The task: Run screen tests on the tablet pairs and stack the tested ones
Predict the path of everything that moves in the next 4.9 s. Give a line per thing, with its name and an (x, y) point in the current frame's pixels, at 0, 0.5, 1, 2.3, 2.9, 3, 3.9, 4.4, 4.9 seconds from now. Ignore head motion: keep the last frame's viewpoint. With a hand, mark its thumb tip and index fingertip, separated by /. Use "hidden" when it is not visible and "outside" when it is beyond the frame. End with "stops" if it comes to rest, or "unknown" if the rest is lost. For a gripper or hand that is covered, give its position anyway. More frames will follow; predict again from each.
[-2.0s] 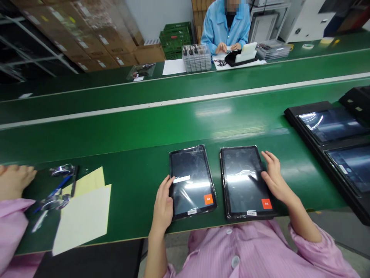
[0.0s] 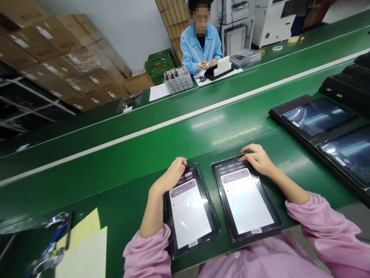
left hand: (185, 163)/(188, 166) (196, 156)/(197, 167) (202, 160)/(203, 165) (193, 170)/(194, 164) (193, 184)/(196, 161) (193, 178)/(196, 159) (202, 194)/(201, 164) (202, 188)/(206, 178) (204, 188)/(205, 174)
right hand: (245, 154)/(238, 162) (247, 151)/(241, 159) (245, 149)/(247, 156) (237, 162)/(237, 153) (243, 177)/(237, 153) (242, 170)/(238, 152) (252, 178)/(251, 162) (253, 175)/(252, 170) (253, 174)/(250, 165)

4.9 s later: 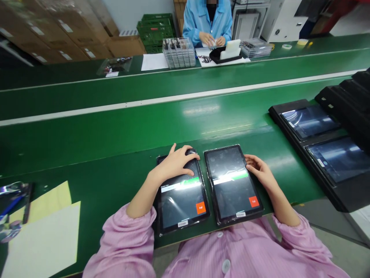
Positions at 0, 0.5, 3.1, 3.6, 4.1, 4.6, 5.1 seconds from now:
black foam tray holding two tablets: (327, 143) (327, 143) hidden hidden outside outside outside

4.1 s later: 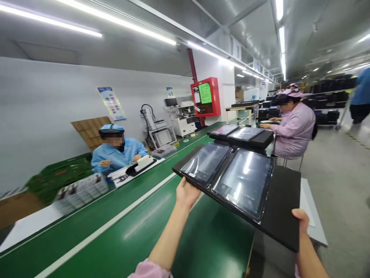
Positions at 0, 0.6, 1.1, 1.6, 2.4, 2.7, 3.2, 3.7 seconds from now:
black foam tray holding two tablets: (234, 179) (240, 122) (240, 126) (240, 130) stops
left hand: (188, 177)/(190, 176) (182, 154)/(195, 151) unknown
right hand: (288, 212)/(278, 199) (272, 132)/(270, 128) unknown

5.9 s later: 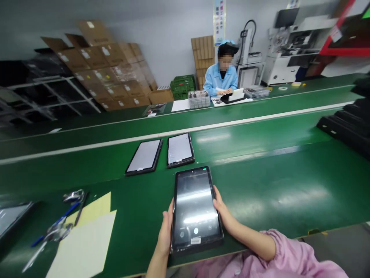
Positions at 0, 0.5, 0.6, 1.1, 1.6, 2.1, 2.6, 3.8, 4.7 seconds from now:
black tablet with protective film: (195, 208) (251, 191) (261, 184) (325, 155) stops
black tablet with protective film: (145, 156) (145, 156) (145, 156) (145, 156) (145, 156) (170, 149) (175, 143) (198, 193) (203, 203)
black tablet with protective film: (180, 149) (180, 149) (180, 149) (180, 149) (180, 149) (180, 149) (207, 141) (240, 190) (241, 193)
left hand: (162, 211)/(171, 200) (222, 191)/(224, 184) (233, 183)/(234, 176) (269, 175)/(277, 179) (191, 164)/(188, 161) (159, 165)/(164, 160) (167, 159)/(173, 156) (200, 244)/(202, 229) (195, 188)/(198, 184)
right hand: (215, 199)/(213, 184) (274, 184)/(260, 173) (287, 174)/(271, 167) (285, 171)/(284, 160) (293, 170)/(292, 163) (220, 168)/(216, 167) (217, 148)/(215, 149) (262, 233)/(255, 227) (249, 176)/(242, 180)

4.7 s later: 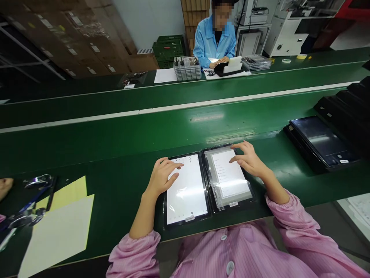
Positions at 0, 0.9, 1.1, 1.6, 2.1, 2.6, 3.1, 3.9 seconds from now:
left hand: (178, 172)/(182, 167) (174, 193)/(161, 155) (175, 183)/(161, 153) (175, 177)/(165, 154) (173, 177)/(166, 155) (192, 166)/(193, 157) (193, 168)/(189, 173) (198, 145)/(199, 154)
right hand: (237, 160)/(229, 164) (232, 174)/(225, 179) (232, 168)/(228, 172) (226, 173)/(220, 175) (247, 159)/(230, 151) (236, 145)/(224, 146) (235, 146)/(225, 152) (241, 141)/(229, 145)

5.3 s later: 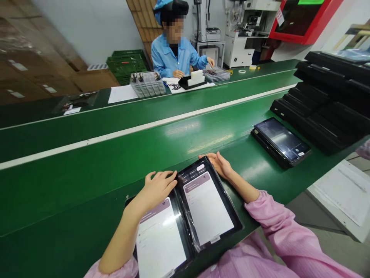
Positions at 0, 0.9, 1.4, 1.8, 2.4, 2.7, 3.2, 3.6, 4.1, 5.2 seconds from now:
left hand: (173, 179)/(177, 174) (164, 205)/(173, 170) (166, 199)/(169, 175) (167, 216)/(170, 180) (174, 207)/(175, 189) (177, 206)/(178, 195) (176, 206)/(177, 193) (177, 206)/(177, 190) (178, 205)/(177, 190) (128, 209)/(135, 199)
right hand: (216, 150)/(203, 160) (209, 189)/(203, 153) (212, 184)/(209, 153) (213, 191)/(207, 156) (218, 178)/(216, 167) (218, 178)/(219, 172) (217, 178)/(218, 171) stops

